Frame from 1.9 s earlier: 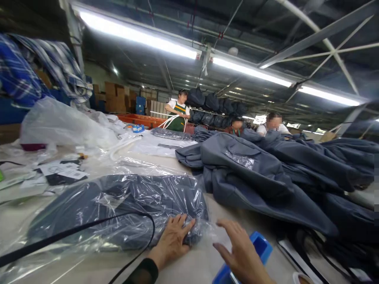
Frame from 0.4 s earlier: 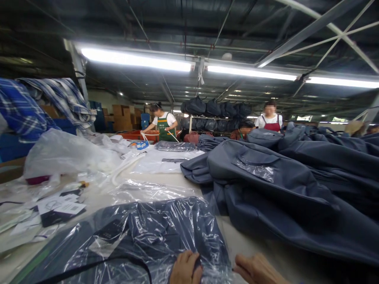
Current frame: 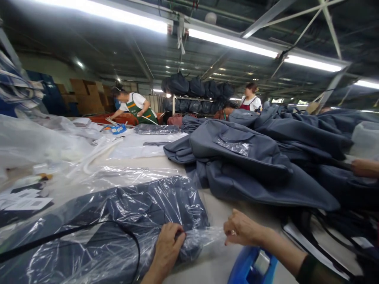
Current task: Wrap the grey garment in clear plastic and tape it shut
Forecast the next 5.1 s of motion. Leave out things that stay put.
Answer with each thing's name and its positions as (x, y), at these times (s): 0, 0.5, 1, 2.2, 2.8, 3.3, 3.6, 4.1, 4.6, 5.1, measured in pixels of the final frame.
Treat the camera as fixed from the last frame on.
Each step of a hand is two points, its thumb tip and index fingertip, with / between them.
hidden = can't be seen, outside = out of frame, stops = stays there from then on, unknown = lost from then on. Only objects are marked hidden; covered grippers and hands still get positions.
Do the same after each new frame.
clear plastic bag with grey garment: (113, 233) (115, 227) (110, 227) (115, 227) (121, 225) (116, 233) (116, 233) (116, 233) (116, 233) (96, 238)
blue tape dispenser: (253, 267) (253, 267) (253, 267) (253, 267) (252, 272) (228, 235) (220, 227) stops
strip of clear tape: hidden hidden hidden hidden hidden hidden hidden hidden (207, 250) (187, 223)
left hand: (182, 232)/(184, 235) (182, 232)/(179, 234) (180, 225)/(178, 230) (193, 243)/(190, 226) (192, 242)/(191, 225) (192, 242)/(191, 225) (191, 240)/(191, 224) (191, 240)/(191, 225) (192, 242)/(188, 225) (191, 245)/(186, 231)
right hand: (225, 246)/(228, 241) (217, 229)/(225, 230) (216, 216)/(221, 221) (216, 215)/(219, 217) (265, 271)/(270, 261) (239, 221)/(234, 212) (241, 243)/(236, 248) unknown

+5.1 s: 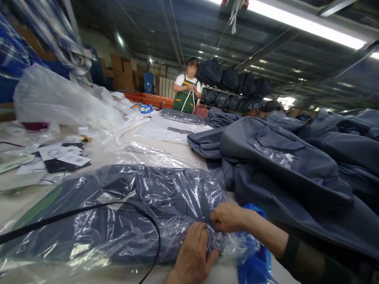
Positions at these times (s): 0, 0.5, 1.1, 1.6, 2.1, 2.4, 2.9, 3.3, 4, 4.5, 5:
clear plastic bag with grey garment: (130, 215) (133, 210) (142, 218) (159, 212) (154, 220) (152, 220) (152, 221) (150, 222) (148, 223) (146, 222) (143, 220)
left hand: (215, 249)/(210, 232) (213, 246)/(209, 231) (216, 242)/(213, 226) (147, 242)/(146, 218) (99, 252)/(110, 247) (104, 231)/(106, 240) (119, 241)/(120, 236) (128, 226)/(129, 232) (129, 224)/(132, 218) (135, 236)/(131, 232) (139, 222)/(134, 223)
right hand: (218, 227)/(217, 229) (217, 219)/(220, 206) (211, 240)/(204, 231) unknown

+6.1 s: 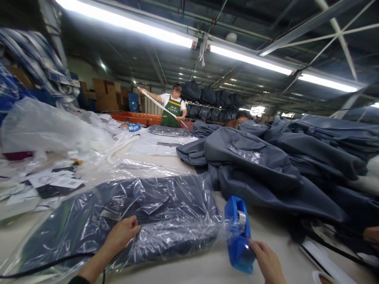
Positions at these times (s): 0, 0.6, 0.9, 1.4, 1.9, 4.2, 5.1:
clear plastic bag with grey garment: (136, 219) (134, 218) (146, 221) (148, 218) (146, 217) (147, 210) (149, 214)
strip of clear tape: hidden (251, 261) (208, 245) (146, 222) (151, 216) hidden hidden
left hand: (138, 224)/(135, 230) (139, 223)/(135, 229) (138, 226)/(138, 229) (139, 228)/(141, 228) (138, 228)/(142, 227) outside (36, 242)/(33, 252)
right hand: (249, 237)/(248, 243) (254, 267)/(249, 271) unknown

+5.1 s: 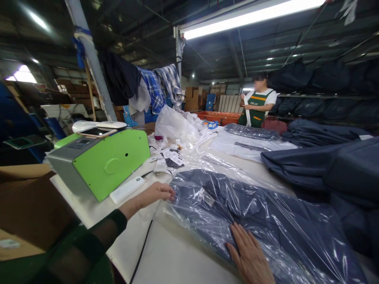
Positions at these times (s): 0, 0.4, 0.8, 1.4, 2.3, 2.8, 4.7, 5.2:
clear plastic bag with grey garment: (243, 221) (244, 221) (243, 221) (241, 216) (235, 218) (234, 216) hidden hidden
left hand: (174, 196)/(171, 200) (178, 187)/(173, 193) (176, 190)/(172, 196) (176, 190)/(174, 195) (161, 186)/(155, 188) (161, 183)/(156, 187) unknown
right hand: (229, 245)/(228, 229) (229, 245)/(229, 228) (228, 243)/(230, 226) (187, 199)/(187, 194) (185, 196)/(185, 198) (185, 196)/(185, 199) outside unknown

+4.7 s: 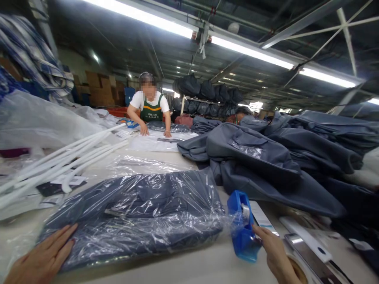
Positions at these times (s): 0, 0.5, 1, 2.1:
clear plastic bag with grey garment: hidden hidden (152, 205) (135, 201)
strip of clear tape: hidden hidden (102, 253) (87, 215)

